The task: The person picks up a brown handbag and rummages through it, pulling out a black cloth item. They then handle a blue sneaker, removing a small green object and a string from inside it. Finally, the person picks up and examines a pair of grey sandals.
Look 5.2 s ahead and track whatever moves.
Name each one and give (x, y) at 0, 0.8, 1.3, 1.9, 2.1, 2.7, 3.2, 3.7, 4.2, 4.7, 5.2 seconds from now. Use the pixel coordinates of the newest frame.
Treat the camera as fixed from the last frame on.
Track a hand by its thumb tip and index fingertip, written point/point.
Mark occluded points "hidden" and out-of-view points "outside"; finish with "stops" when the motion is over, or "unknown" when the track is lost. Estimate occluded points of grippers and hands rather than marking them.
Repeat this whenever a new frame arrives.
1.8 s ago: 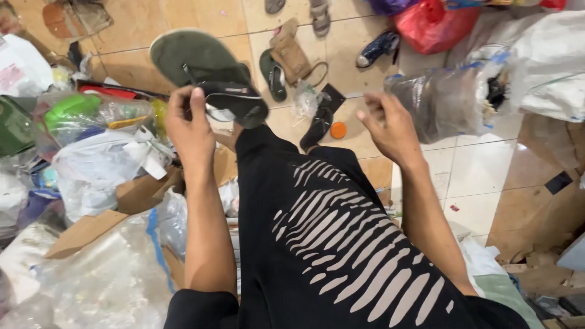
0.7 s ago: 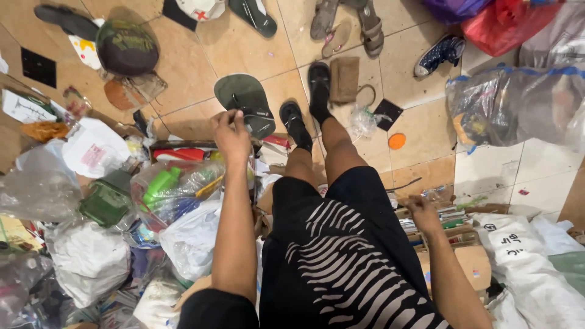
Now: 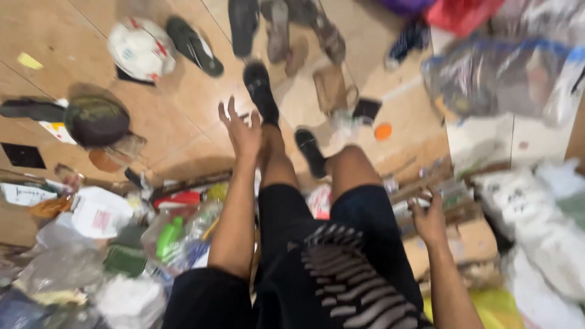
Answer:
brown leather handbag: (331, 90) (335, 67) (340, 66) (486, 120) outside (544, 212) (548, 214) (516, 198) (529, 222) (555, 236) (517, 210)
left hand: (253, 118)/(229, 103) (324, 64)/(307, 67) (334, 73)/(324, 72) (435, 119)/(421, 108) (523, 158)/(495, 124) (549, 166)/(506, 154) (569, 183)/(529, 178) (534, 175)/(496, 175) (547, 175)/(499, 180) (554, 215)/(504, 201) (474, 189)/(465, 148)
right hand: (413, 202)/(428, 187) (379, 106)/(378, 96) (386, 99)/(392, 89) (502, 119)/(531, 98) (524, 181)/(555, 157) (494, 215)/(517, 207) (528, 212)/(539, 218) (489, 190)/(482, 173) (515, 207)/(529, 210) (553, 196)/(560, 188) (544, 180)/(537, 166)

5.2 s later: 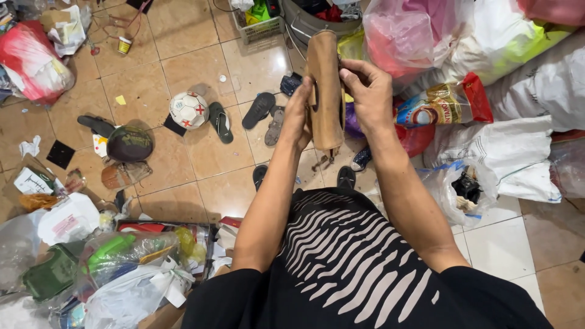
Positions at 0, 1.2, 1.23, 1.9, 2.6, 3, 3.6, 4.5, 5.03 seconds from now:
brown leather handbag: (324, 90) (320, 73) (322, 72) (361, 70) (359, 66) (329, 66) (315, 92) (326, 96) (322, 94)
left hand: (308, 82)/(321, 79) (282, 79)/(279, 79) (282, 78)/(277, 78) (330, 83)/(316, 69) (304, 92)/(303, 57) (303, 95)/(299, 62) (276, 89)/(271, 68) (299, 72)/(297, 83) (314, 81)/(306, 88)
right hand: (344, 72)/(342, 63) (399, 51)/(386, 54) (400, 50)/(388, 52) (411, 59)/(397, 55) (444, 57)/(428, 57) (330, 90)/(319, 76) (321, 92)/(327, 81) (319, 93)/(346, 56) (343, 115)/(352, 94)

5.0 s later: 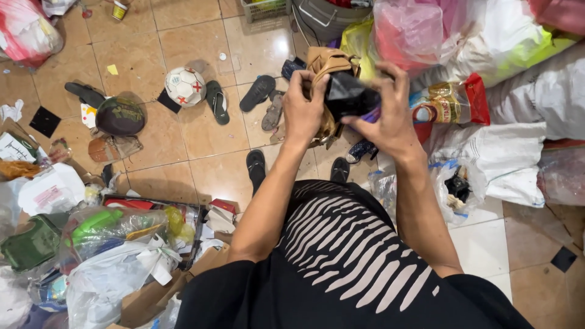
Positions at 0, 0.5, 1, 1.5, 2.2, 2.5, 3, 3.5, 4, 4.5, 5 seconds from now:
brown leather handbag: (333, 91) (338, 89) (334, 104) (320, 97) (340, 89) (333, 83) (335, 99) (332, 122) (328, 111) (321, 106) (320, 90)
left hand: (325, 77)/(316, 84) (335, 78)/(322, 84) (335, 96)/(324, 91) (342, 106)/(333, 99) (335, 96)/(329, 91) (344, 101)/(337, 89) (323, 95)/(322, 75) (324, 91)/(318, 93) (319, 89)/(316, 89) (312, 79)/(295, 89) (293, 67)/(295, 84)
right hand: (352, 114)/(364, 93) (365, 94)/(367, 89) (353, 116)/(350, 105) (350, 132)/(359, 137) (356, 121)/(357, 115) (345, 123)/(353, 124) (352, 82)/(351, 80) (356, 91)/(365, 93) (326, 117)/(327, 100) (340, 96)/(331, 77) (333, 118)/(331, 106)

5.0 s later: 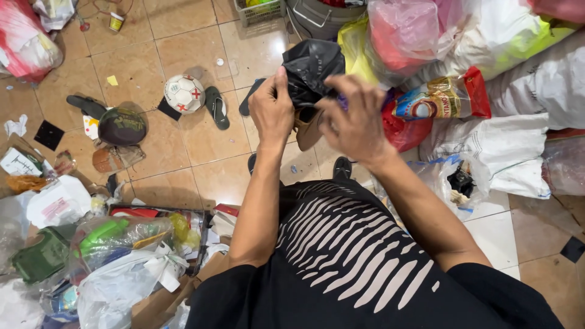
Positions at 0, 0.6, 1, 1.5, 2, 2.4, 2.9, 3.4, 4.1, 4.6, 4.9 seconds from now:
brown leather handbag: (311, 90) (307, 83) (311, 88) (319, 101) (334, 103) (338, 105) (308, 74) (333, 87) (378, 66) (335, 69) (295, 67)
left hand: (281, 68)/(285, 84) (287, 80)/(291, 89) (294, 78)/(298, 92) (294, 87)/(301, 92) (307, 74)/(308, 79) (338, 92)/(320, 89) (260, 61)/(296, 49) (294, 77)/(290, 76) (335, 66)/(332, 70) (295, 69)/(295, 62) (275, 68)/(279, 69)
right hand: (326, 118)/(323, 106) (306, 106)/(310, 104) (317, 92)/(322, 84) (350, 74)/(372, 42) (355, 70)/(355, 74) (360, 71)/(368, 71) (323, 99)/(340, 75) (364, 89)/(372, 93) (362, 104)/(368, 93) (304, 115)/(321, 112) (314, 86)/(324, 73)

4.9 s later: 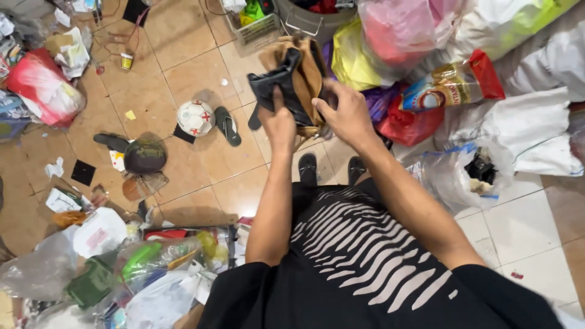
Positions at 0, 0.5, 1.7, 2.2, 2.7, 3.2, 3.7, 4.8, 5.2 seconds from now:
brown leather handbag: (296, 82) (318, 78) (339, 70) (327, 67) (316, 81) (317, 85) (322, 91) (361, 120) (387, 118)
left hand: (276, 87)/(280, 87) (290, 78)/(285, 77) (300, 60)/(307, 60) (310, 88)/(309, 77) (300, 103)/(297, 88) (297, 68)/(296, 71) (300, 71)/(298, 74) (357, 99)/(343, 90) (379, 84)/(362, 87)
right hand: (318, 97)/(326, 82) (320, 115)/(318, 93) (347, 85)/(347, 78) (350, 66)/(350, 58) (338, 79)/(336, 69) (313, 101)/(316, 92) (322, 127)/(328, 110) (402, 64)/(397, 64) (417, 81)/(410, 76)

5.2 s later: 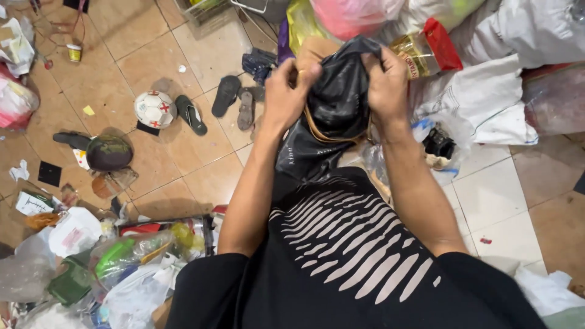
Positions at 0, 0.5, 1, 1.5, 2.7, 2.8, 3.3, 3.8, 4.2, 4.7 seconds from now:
brown leather handbag: (331, 101) (386, 73) (400, 70) (346, 63) (225, 110) (224, 108) (252, 103) (336, 100) (399, 101) (386, 94)
left hand: (316, 67)/(304, 71) (364, 83)/(364, 70) (369, 58)/(356, 44) (286, 61)/(311, 50) (175, 93)/(212, 71) (174, 88)/(212, 67) (214, 93)/(256, 77) (320, 86)/(303, 59) (383, 108)/(378, 100) (338, 96)/(333, 103)
right hand: (355, 61)/(350, 56) (424, 59)/(418, 44) (416, 47)/(405, 32) (433, 34)/(404, 22) (234, 108)/(243, 118) (249, 93)/(245, 109) (258, 118)/(261, 102) (357, 104)/(353, 76) (395, 97)/(407, 72) (411, 82)/(437, 58)

